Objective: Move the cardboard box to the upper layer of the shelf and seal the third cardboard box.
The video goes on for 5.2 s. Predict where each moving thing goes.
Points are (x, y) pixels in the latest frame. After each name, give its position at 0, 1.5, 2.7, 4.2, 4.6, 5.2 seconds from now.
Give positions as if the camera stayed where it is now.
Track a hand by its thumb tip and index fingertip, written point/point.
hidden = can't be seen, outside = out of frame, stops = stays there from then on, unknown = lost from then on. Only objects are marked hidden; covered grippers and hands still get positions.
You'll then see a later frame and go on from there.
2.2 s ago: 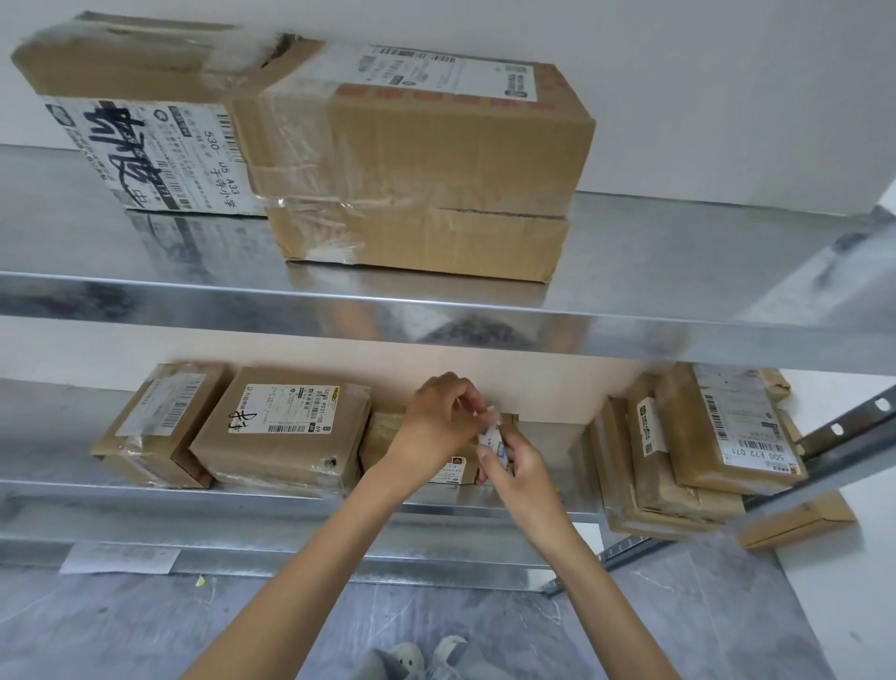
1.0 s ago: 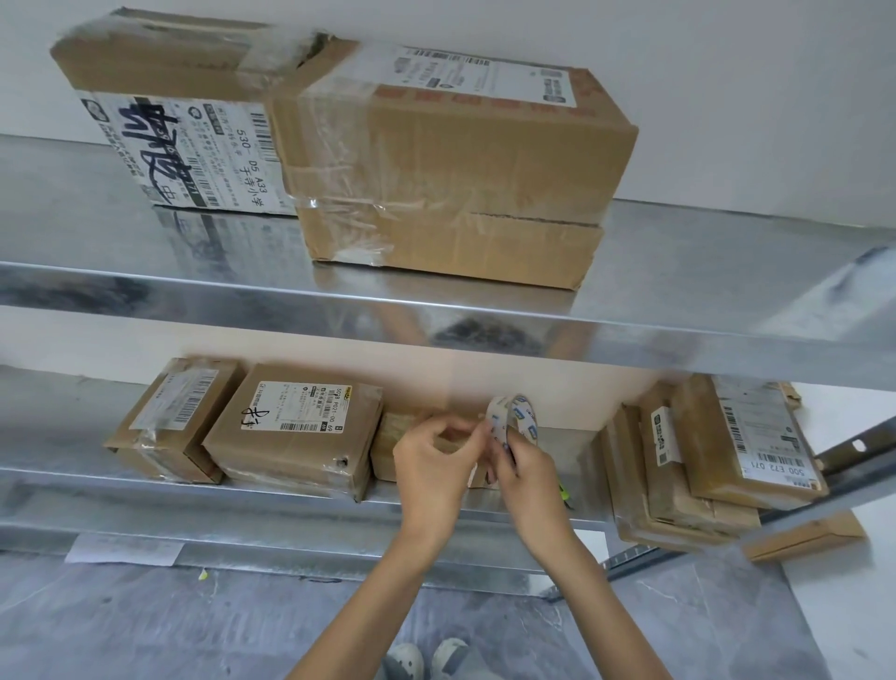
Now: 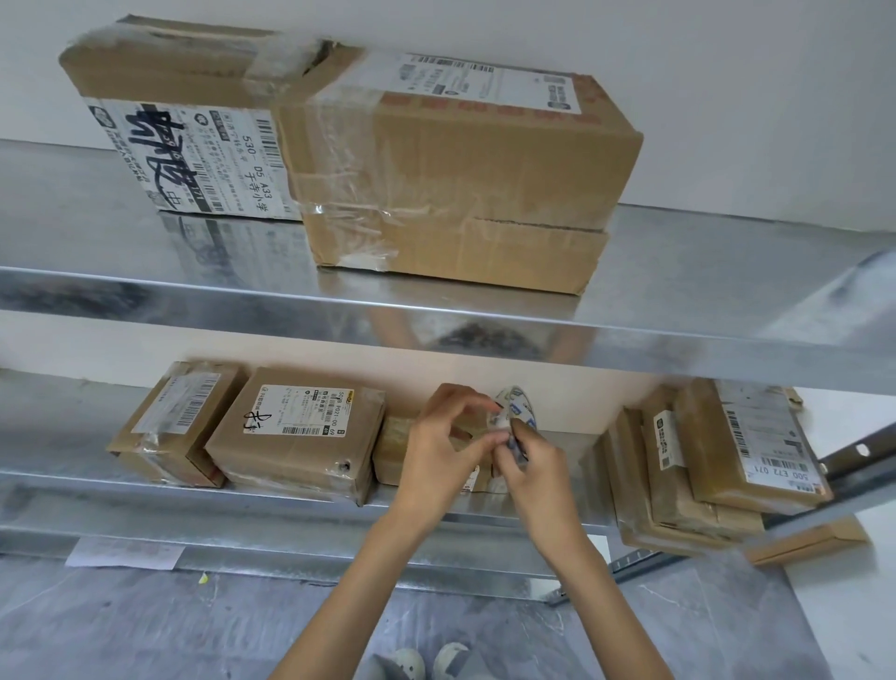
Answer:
roll of clear tape: (514, 419) (572, 457) stops
left hand: (505, 429)/(501, 412) (486, 452)/(472, 411) (484, 453)/(471, 410) (457, 507)/(465, 437) (465, 482)/(472, 428) (474, 489)/(474, 430)
right hand: (495, 438)/(489, 438) (561, 474)/(564, 488) (529, 551)/(520, 474) (538, 556)/(520, 473) (507, 541)/(519, 478) (501, 486)/(502, 417)

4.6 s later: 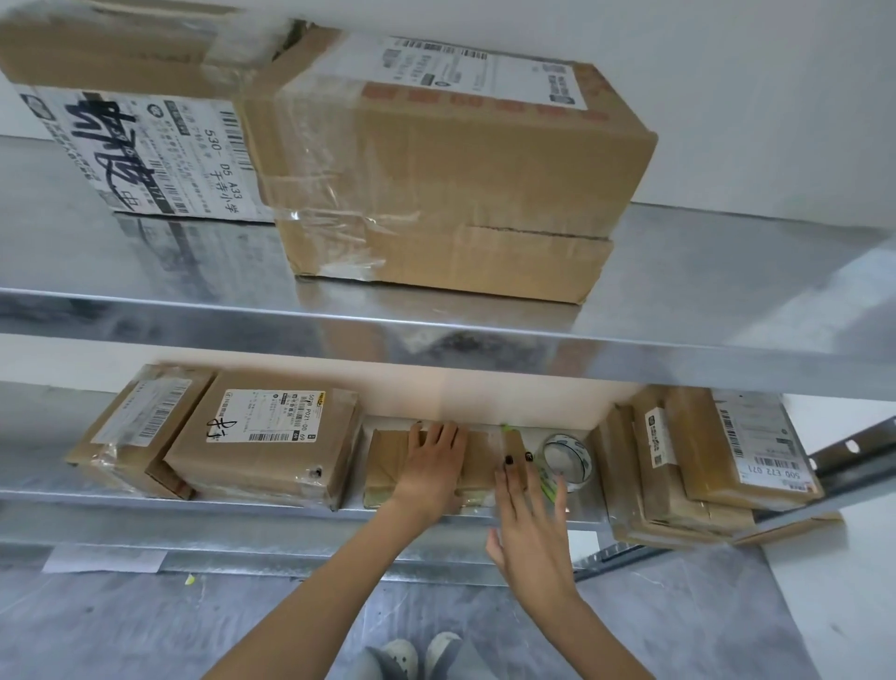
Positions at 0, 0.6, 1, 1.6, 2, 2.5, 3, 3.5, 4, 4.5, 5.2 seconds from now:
left hand: (456, 483)/(462, 428) (465, 491)/(464, 430) (459, 486)/(460, 420) (478, 526)/(456, 458) (463, 503)/(459, 418) (470, 505)/(458, 428) (468, 510)/(457, 435) (468, 531)/(454, 450) (460, 478)/(445, 412) (468, 501)/(447, 433) (466, 511)/(441, 451)
right hand: (500, 542)/(511, 479) (493, 487)/(493, 416) (481, 565)/(504, 484) (488, 537)/(502, 456) (507, 520)/(505, 473) (499, 541)/(500, 494) (510, 548)/(496, 469) (507, 526)/(495, 443) (505, 535)/(496, 469) (496, 574)/(500, 497) (487, 519)/(499, 441)

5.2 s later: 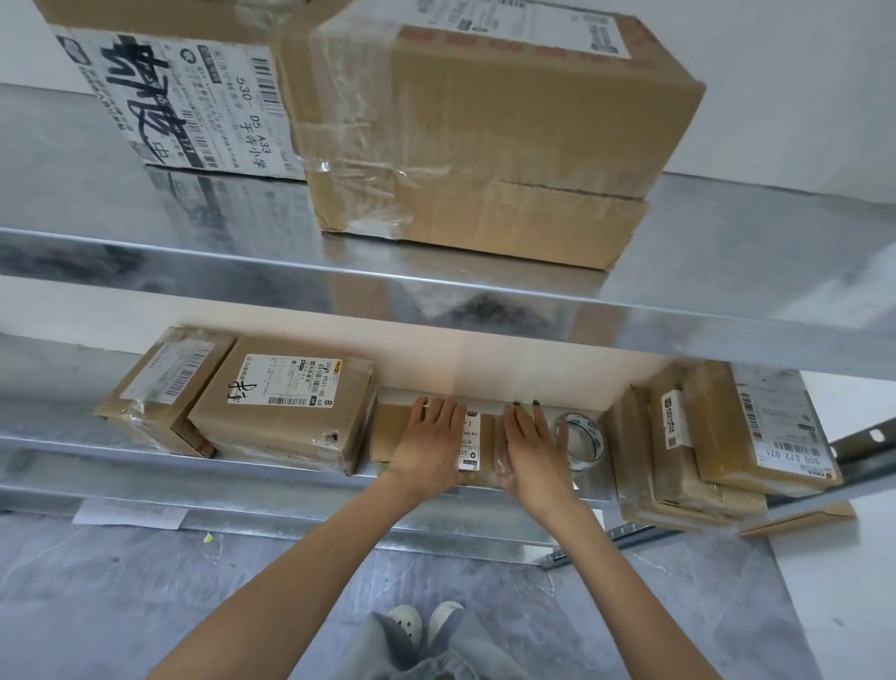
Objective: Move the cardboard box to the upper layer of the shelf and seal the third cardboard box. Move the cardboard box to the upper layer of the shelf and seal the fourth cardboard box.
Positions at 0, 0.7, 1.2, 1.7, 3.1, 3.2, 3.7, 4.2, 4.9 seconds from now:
flat cardboard box with yellowish tape: (449, 440) (448, 457) (450, 435) (472, 432) outside outside outside outside outside
left hand: (477, 483)/(454, 424) (464, 494)/(468, 411) (463, 456)/(450, 426) (485, 398)/(486, 388) unknown
right hand: (497, 491)/(512, 417) (500, 503)/(509, 444) (505, 478)/(520, 451) (539, 413)/(552, 402) unknown

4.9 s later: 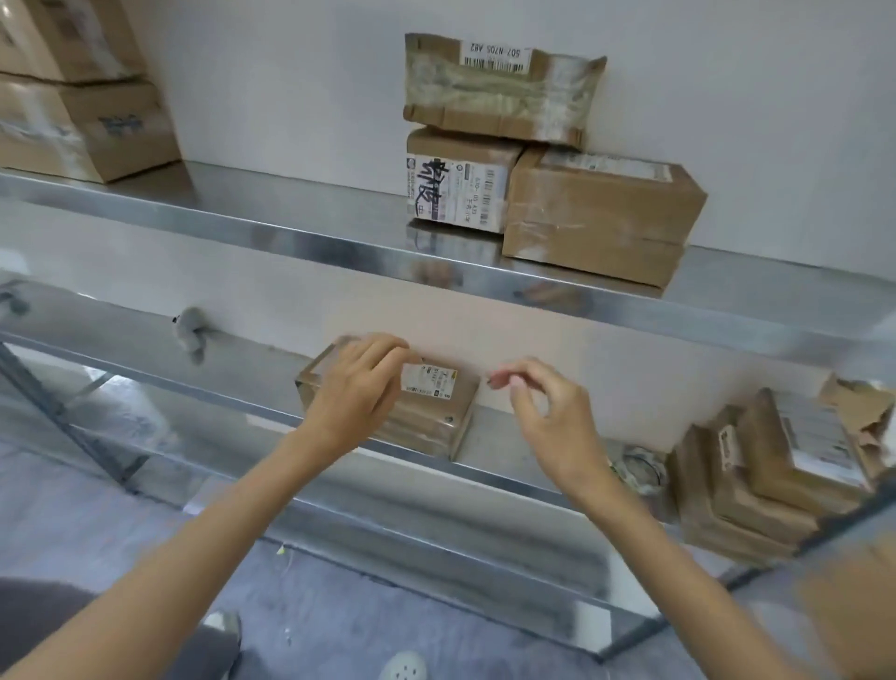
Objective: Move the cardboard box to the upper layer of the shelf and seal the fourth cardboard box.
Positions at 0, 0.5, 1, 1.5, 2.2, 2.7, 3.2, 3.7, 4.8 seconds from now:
roll of clear tape: (641, 470) (641, 470) (641, 470) (641, 470) (641, 470) (641, 470) (641, 470) (641, 464) (624, 400)
brown cardboard box with white and yellow label: (420, 402) (420, 402) (421, 396) (480, 411) (550, 420) (551, 418) (537, 409) stops
left hand: (394, 363)/(411, 357) (385, 385)/(396, 366) (411, 418)/(405, 389) (460, 457)/(463, 403) (553, 445)/(528, 419) (548, 431)/(528, 414) (530, 419)/(509, 424) (538, 427)/(511, 428) (603, 405)/(608, 390)
right hand: (514, 380)/(490, 380) (464, 422)/(458, 409) (463, 424)/(466, 409) (525, 439)/(530, 427) (589, 454)/(599, 441) (592, 455)/(603, 449) (604, 441)/(600, 440) (638, 485)/(632, 479) (609, 407)/(611, 411)

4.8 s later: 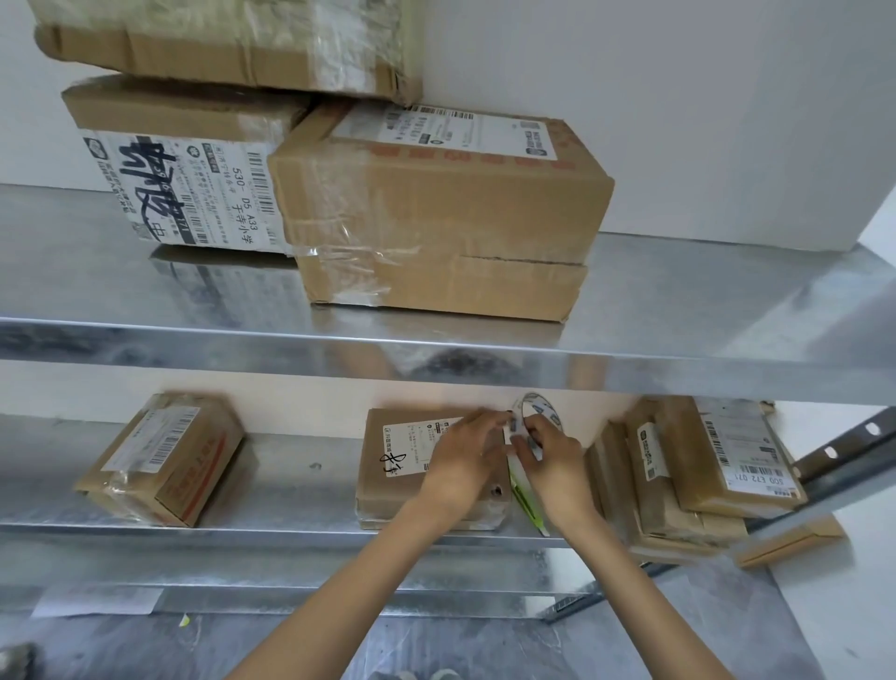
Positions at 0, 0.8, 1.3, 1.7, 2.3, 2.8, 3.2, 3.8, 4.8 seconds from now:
roll of clear tape: (533, 425) (503, 483) (501, 510) (498, 544) (502, 548) (509, 554) (511, 566) (511, 564) (513, 572)
left hand: (509, 440)/(513, 415) (495, 391)/(496, 400) (491, 398)/(490, 404) (484, 401)/(486, 413) (481, 402)/(487, 413) (481, 415)/(493, 416) (489, 425)/(501, 422) (479, 419)/(496, 417) (508, 516)/(489, 419)
right hand: (517, 437)/(520, 443) (502, 447)/(487, 488) (495, 475)/(482, 515) (501, 498)/(484, 558) (501, 502)/(487, 556) (501, 512)/(491, 560) (505, 520)/(494, 569) (505, 520)/(494, 569) (506, 529)/(496, 572)

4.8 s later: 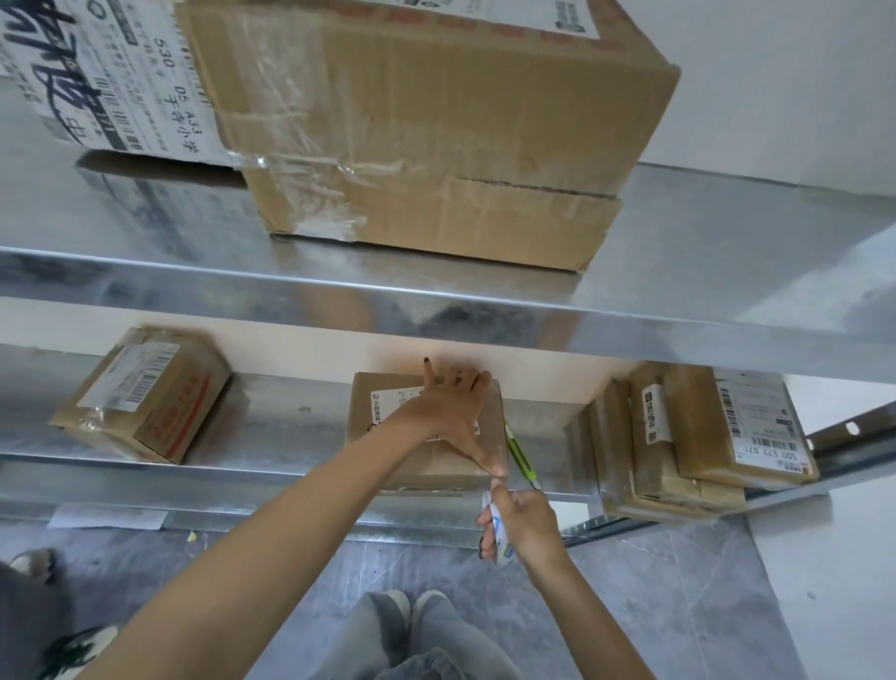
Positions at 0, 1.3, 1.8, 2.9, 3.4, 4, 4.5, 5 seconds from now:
roll of clear tape: (500, 526) (497, 527) (504, 513) (503, 393) (495, 380) (498, 421) (499, 448) (501, 476)
brown cardboard box with white and yellow label: (426, 430) (426, 430) (423, 434) (418, 418) stops
left hand: (498, 471)/(486, 371) (467, 375)/(472, 358) (452, 469)/(455, 403) (445, 365)/(433, 374) (438, 354)/(434, 354) (442, 353)/(430, 363) stops
right hand: (496, 485)/(482, 526) (491, 481)/(480, 528) (503, 459)/(485, 511) (507, 368)/(483, 394) (499, 349)/(478, 371) (498, 376)/(477, 406) (496, 392)/(472, 428) (497, 424)/(476, 464)

